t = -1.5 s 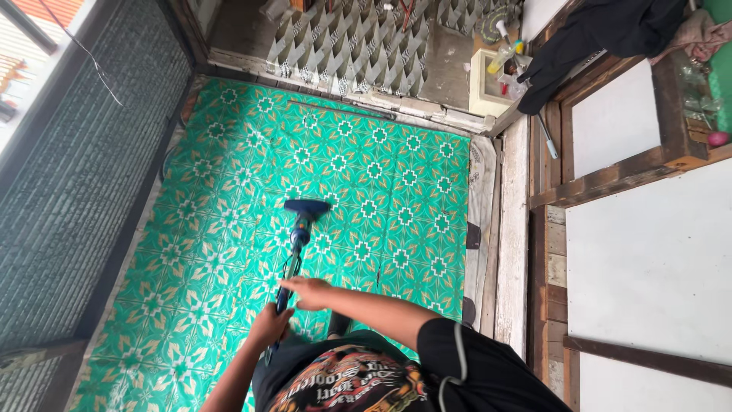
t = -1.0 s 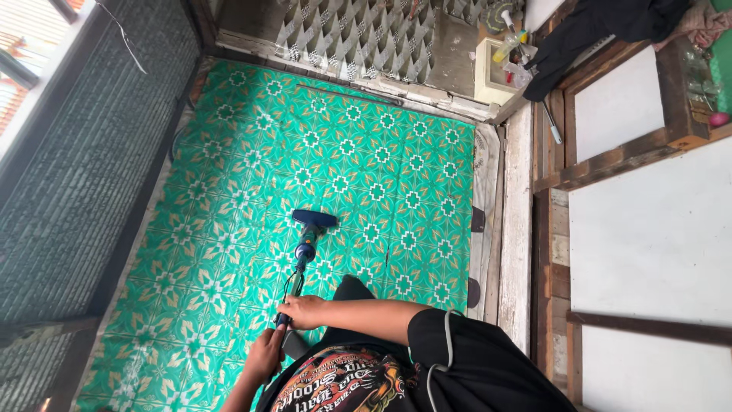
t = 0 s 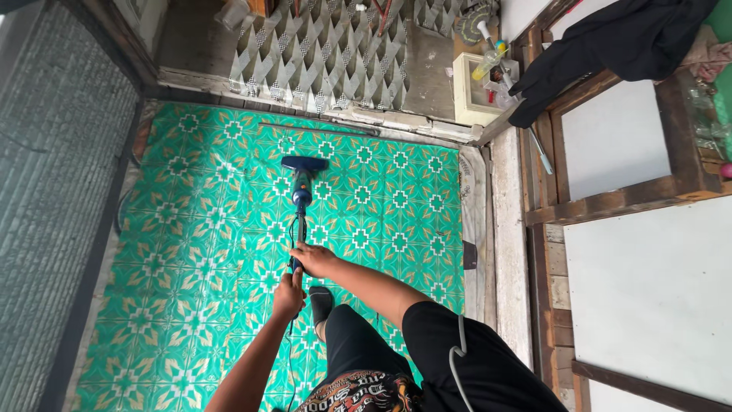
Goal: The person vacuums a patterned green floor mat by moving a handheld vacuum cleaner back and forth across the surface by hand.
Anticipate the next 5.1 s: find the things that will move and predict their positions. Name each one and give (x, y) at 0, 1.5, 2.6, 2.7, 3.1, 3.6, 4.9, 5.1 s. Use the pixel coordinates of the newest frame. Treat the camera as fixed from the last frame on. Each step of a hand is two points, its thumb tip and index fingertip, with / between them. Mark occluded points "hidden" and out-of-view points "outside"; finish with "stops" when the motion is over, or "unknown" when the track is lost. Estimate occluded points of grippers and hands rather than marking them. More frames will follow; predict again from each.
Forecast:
blue corded stick vacuum cleaner: (301, 199) (290, 191) (288, 266) (290, 245) (301, 190) (284, 256) (325, 182) (330, 180)
left hand: (300, 270)/(300, 285) (291, 262)/(291, 278) (270, 350)/(268, 365) (274, 329)/(272, 345) (292, 258)/(290, 276) (268, 345)/(266, 361) (303, 245)/(291, 260) (313, 242)/(302, 257)
right hand: (300, 265)/(288, 251) (292, 258)/(279, 243) (270, 346)/(263, 329) (273, 327)/(267, 311) (291, 254)/(279, 241) (268, 340)/(258, 322) (301, 249)/(294, 229) (311, 244)/(303, 224)

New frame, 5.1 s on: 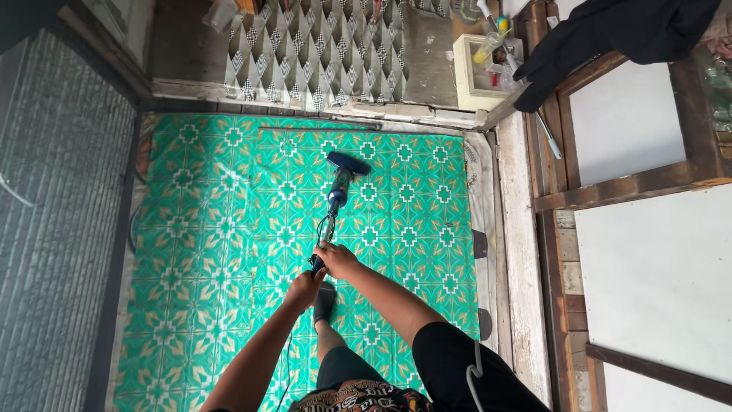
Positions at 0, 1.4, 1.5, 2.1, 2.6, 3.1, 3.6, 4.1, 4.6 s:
blue corded stick vacuum cleaner: (337, 199) (308, 250) (326, 231) (358, 207) (322, 256) (353, 214) (396, 150) (389, 171) (408, 164)
left hand: (325, 268)/(315, 284) (258, 328)/(247, 341) (286, 306)/(274, 320) (335, 281)/(323, 297) (271, 331)/(256, 344) (303, 268)/(284, 278) (361, 191)/(344, 202) (345, 216)/(328, 226) (368, 203)/(351, 212)
right hand: (323, 269)/(313, 248) (261, 321)/(257, 303) (287, 302)/(280, 283) (335, 283)/(325, 259) (273, 329)/(270, 306) (301, 267)/(300, 247) (358, 196)/(356, 178) (346, 217)/(345, 199) (367, 205)/(368, 185)

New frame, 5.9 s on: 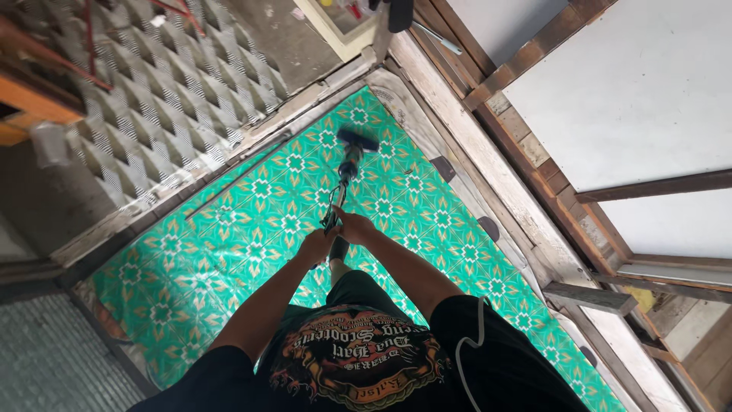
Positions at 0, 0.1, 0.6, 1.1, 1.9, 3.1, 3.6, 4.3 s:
blue corded stick vacuum cleaner: (347, 172) (345, 183) (337, 238) (298, 267) (293, 284) (310, 273) (341, 341) (364, 376)
left hand: (339, 228)/(326, 245) (338, 239)/(327, 256) (341, 283)/(344, 298) (341, 294)/(341, 312) (335, 342)/(337, 350) (319, 348)/(324, 338) outside outside
right hand: (336, 231)/(332, 203) (336, 241)/(328, 214) (336, 285)/(328, 261) (344, 311)/(327, 325) (349, 351)/(354, 345) (361, 312)/(351, 276) (390, 379)/(380, 343) outside/(424, 404)

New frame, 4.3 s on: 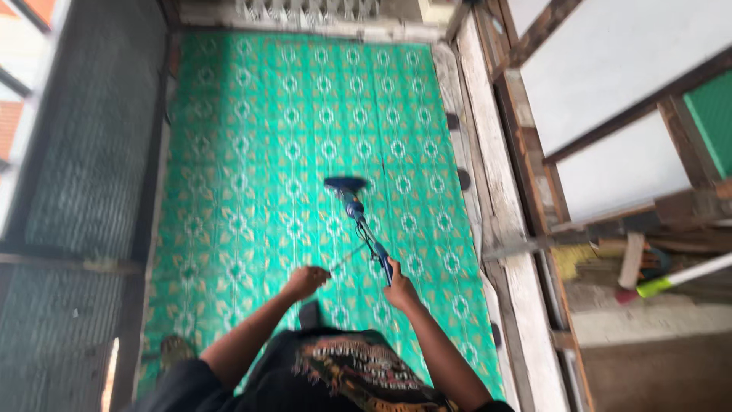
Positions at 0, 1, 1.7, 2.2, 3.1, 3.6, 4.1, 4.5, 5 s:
blue corded stick vacuum cleaner: (356, 211) (350, 210) (341, 186) (342, 154) (343, 108) (343, 121) (325, 148) (320, 166) (325, 139)
left hand: (327, 274)/(329, 277) (341, 269)/(338, 270) (333, 263)/(331, 260) (342, 241)/(335, 252) (364, 220)/(359, 224) (376, 220)/(377, 225) (339, 219)/(353, 191) (336, 247)/(341, 239) (348, 213)/(351, 207)
right hand: (386, 287)/(392, 256) (392, 300)/(392, 269) (384, 267)/(386, 235) (378, 245)/(380, 211) (376, 200)/(385, 185) (372, 199)/(375, 199) (350, 240)/(355, 242) (335, 263)/(340, 262) (347, 228)/(353, 231)

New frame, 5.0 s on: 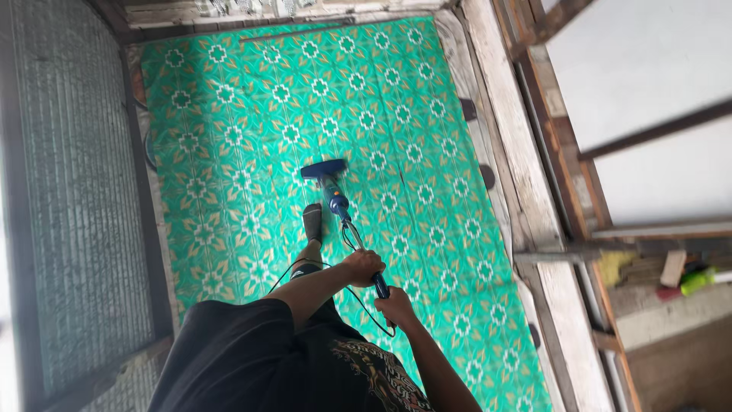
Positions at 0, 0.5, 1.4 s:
blue corded stick vacuum cleaner: (340, 206) (335, 146) (347, 181)
left hand: (375, 281)/(376, 274) (372, 220)/(375, 213) (402, 256)/(403, 248)
right hand: (376, 303)/(384, 305) (375, 240)/(382, 242) (411, 279)/(417, 277)

